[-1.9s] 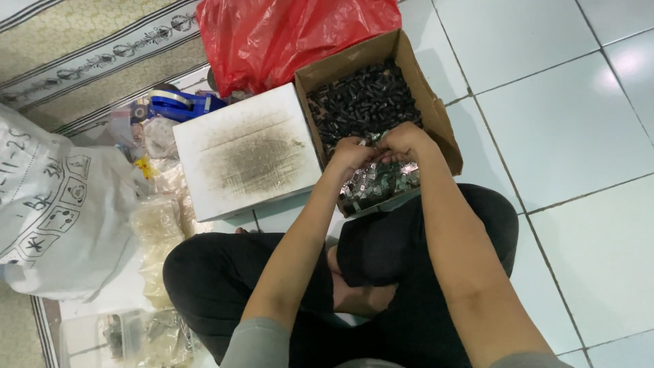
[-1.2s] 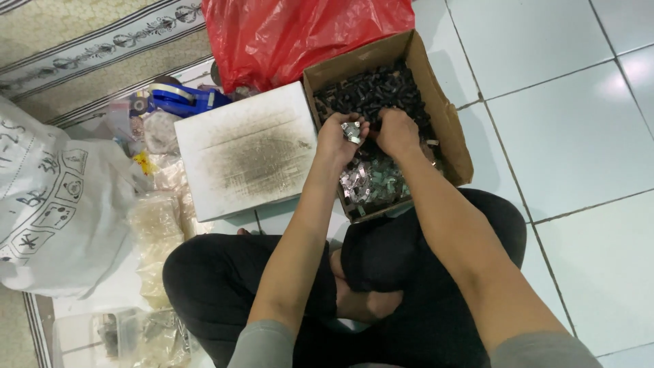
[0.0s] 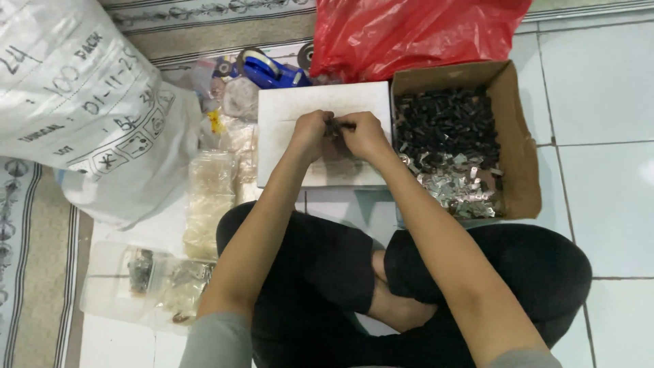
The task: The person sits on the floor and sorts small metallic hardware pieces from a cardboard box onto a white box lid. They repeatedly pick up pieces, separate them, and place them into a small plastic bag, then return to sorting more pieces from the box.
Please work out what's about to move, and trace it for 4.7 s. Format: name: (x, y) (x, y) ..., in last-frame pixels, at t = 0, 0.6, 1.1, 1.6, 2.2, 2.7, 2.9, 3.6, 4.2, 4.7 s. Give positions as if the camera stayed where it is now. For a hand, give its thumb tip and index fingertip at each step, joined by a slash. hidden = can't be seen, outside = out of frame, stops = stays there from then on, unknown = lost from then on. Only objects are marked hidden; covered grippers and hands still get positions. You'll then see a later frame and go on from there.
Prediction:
handful of silver metal pieces: hidden hidden hidden hidden (432, 140) (429, 138) (429, 136) (439, 154) (434, 141) (432, 140)
left hand: (332, 118)/(334, 119) (308, 120)/(307, 110) (406, 139)/(417, 127) (432, 128)/(436, 122) (431, 137)/(435, 132) (426, 129)/(441, 124) (424, 131)/(436, 126) (445, 151)/(446, 149) (432, 136)/(440, 134) (431, 136)/(439, 133)
right hand: (343, 129)/(336, 120) (390, 116)/(384, 107) (414, 142)/(406, 137) (416, 152)/(416, 154) (445, 139)/(442, 136) (420, 164)/(418, 160) (432, 165)/(433, 162) (450, 153)/(450, 148) (445, 164)/(446, 157) (432, 165)/(435, 166)

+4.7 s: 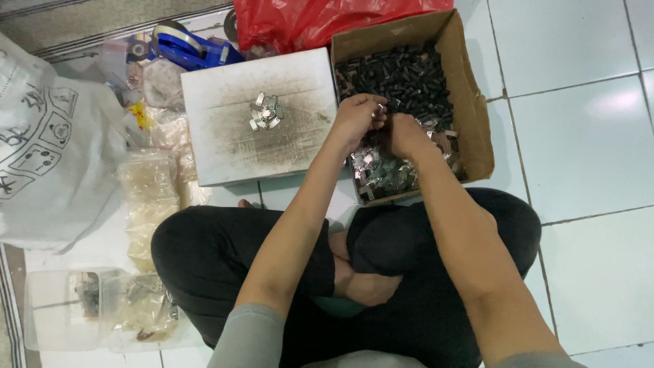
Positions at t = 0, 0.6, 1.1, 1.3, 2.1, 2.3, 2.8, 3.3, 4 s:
handful of silver metal pieces: (378, 111) (398, 122) (391, 124) (388, 128) (400, 133) (397, 137) (398, 131) (397, 129) (393, 128)
left hand: (376, 107)/(385, 102) (398, 123)/(399, 117) (390, 107)/(398, 116) (391, 110)/(395, 120) (405, 118)/(406, 127) (406, 125)/(404, 129) (397, 132)/(406, 129) (393, 124)/(403, 121) (390, 120)/(396, 120)
right hand: (384, 136)/(387, 137) (403, 117)/(403, 116) (433, 141)/(440, 135) (416, 155)/(424, 139) (411, 136)/(411, 132) (404, 141)/(407, 139) (424, 160)/(425, 154) (389, 171)/(401, 155) (400, 154)/(404, 143)

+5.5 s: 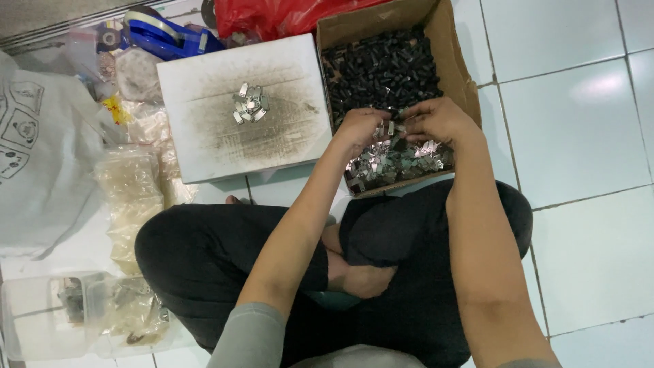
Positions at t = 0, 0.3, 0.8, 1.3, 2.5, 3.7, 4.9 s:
handful of silver metal pieces: (385, 128) (382, 128) (371, 121) (365, 112) (369, 114) (366, 109) hidden
left hand: (386, 122)/(391, 114) (383, 111)/(387, 112) (374, 102)/(382, 104) (364, 98)/(375, 98) (369, 99)/(375, 100) (369, 93)/(380, 94) (232, 199)/(233, 185)
right hand: (404, 129)/(402, 116) (388, 119)/(391, 107) (384, 146)/(386, 137) (383, 150)/(381, 143) (387, 145)/(379, 134) (403, 94)/(397, 81) (399, 147)/(399, 135)

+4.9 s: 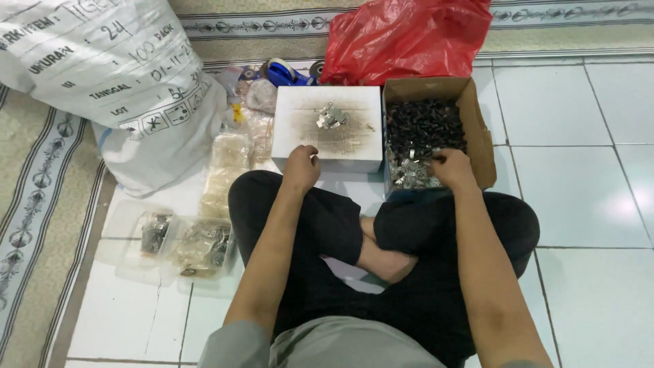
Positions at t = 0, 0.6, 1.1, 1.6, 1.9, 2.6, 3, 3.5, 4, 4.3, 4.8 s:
handful of silver metal pieces: hidden hidden hidden hidden hidden (403, 128) (421, 154) (416, 140) (417, 142) (417, 151) (413, 151)
left hand: (313, 158)/(315, 152) (310, 186)/(310, 180) (337, 193)/(333, 193) (333, 188)/(331, 187) (340, 177)/(343, 174) (405, 127)/(408, 126) (420, 153)/(420, 153) (419, 134)/(421, 137) (417, 139)/(422, 139) (420, 146)/(427, 146) (418, 144)/(421, 150)
right hand: (432, 160)/(433, 154) (432, 212)/(451, 210) (407, 237)/(422, 233) (411, 164)/(420, 158) (404, 178)/(398, 166) (422, 169)/(418, 159) (426, 156)/(424, 154) (422, 168)/(425, 161) (422, 173)/(422, 172) (429, 161)/(434, 163) (431, 184)/(447, 170)

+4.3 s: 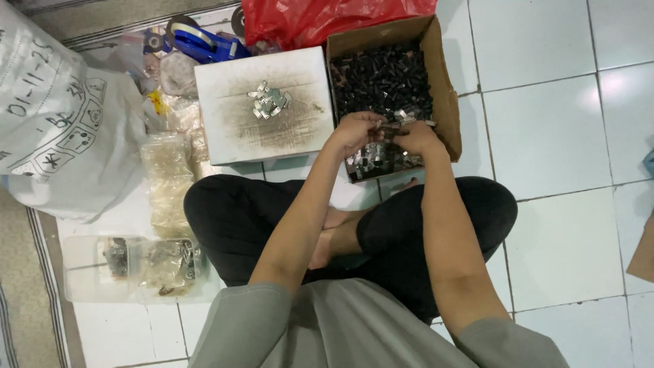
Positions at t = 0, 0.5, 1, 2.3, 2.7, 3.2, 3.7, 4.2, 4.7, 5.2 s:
handful of silver metal pieces: (376, 130) (371, 130) (373, 131) (379, 138) (379, 139) (375, 130) (282, 101) (270, 102) (272, 110) (272, 110)
left hand: (378, 124)/(387, 121) (376, 122)/(380, 128) (373, 125)/(379, 131) (378, 139)/(376, 137) (383, 139)/(376, 137) (380, 134)/(378, 130) (274, 107)/(277, 98) (250, 104)/(253, 88) (288, 112)/(277, 99) (203, 123)/(195, 114)
right hand: (390, 140)/(397, 135) (395, 158)/(413, 137) (384, 144)/(387, 136) (387, 145)/(383, 134) (385, 146)/(380, 134) (379, 135)/(381, 128) (289, 105)/(289, 98) (283, 101)/(282, 93) (381, 150)/(384, 143) (253, 131)/(279, 95)

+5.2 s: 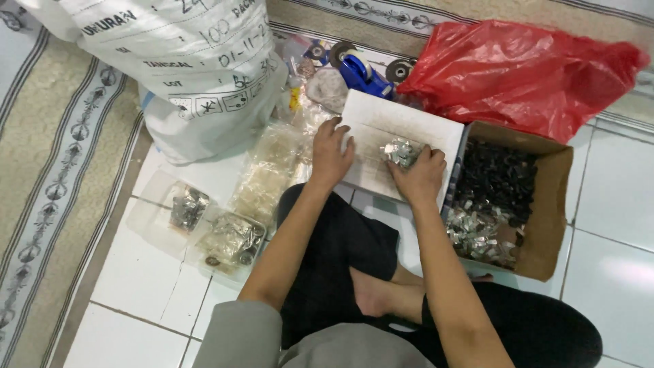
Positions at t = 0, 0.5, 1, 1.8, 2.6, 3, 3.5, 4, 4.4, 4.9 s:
small clear plastic bag: hidden (315, 121) (317, 120) (302, 131) (387, 192) (386, 185) (391, 194) stops
left hand: (350, 139)/(349, 128) (317, 135)/(314, 131) (315, 117)/(317, 116) (302, 122)/(301, 119) (387, 198)/(384, 191) (384, 194)/(385, 190) (390, 199)/(390, 198) (389, 197)/(391, 199) (391, 208)/(386, 209) (398, 217)/(400, 183)
right hand: (388, 165)/(426, 148) (389, 161)/(417, 142) (422, 169)/(440, 150) (401, 187)/(402, 177) (389, 203)/(388, 203) (386, 202)/(389, 197) (397, 204)/(391, 204) (389, 208)/(403, 192) (396, 201)/(393, 195) (401, 196)/(404, 189)

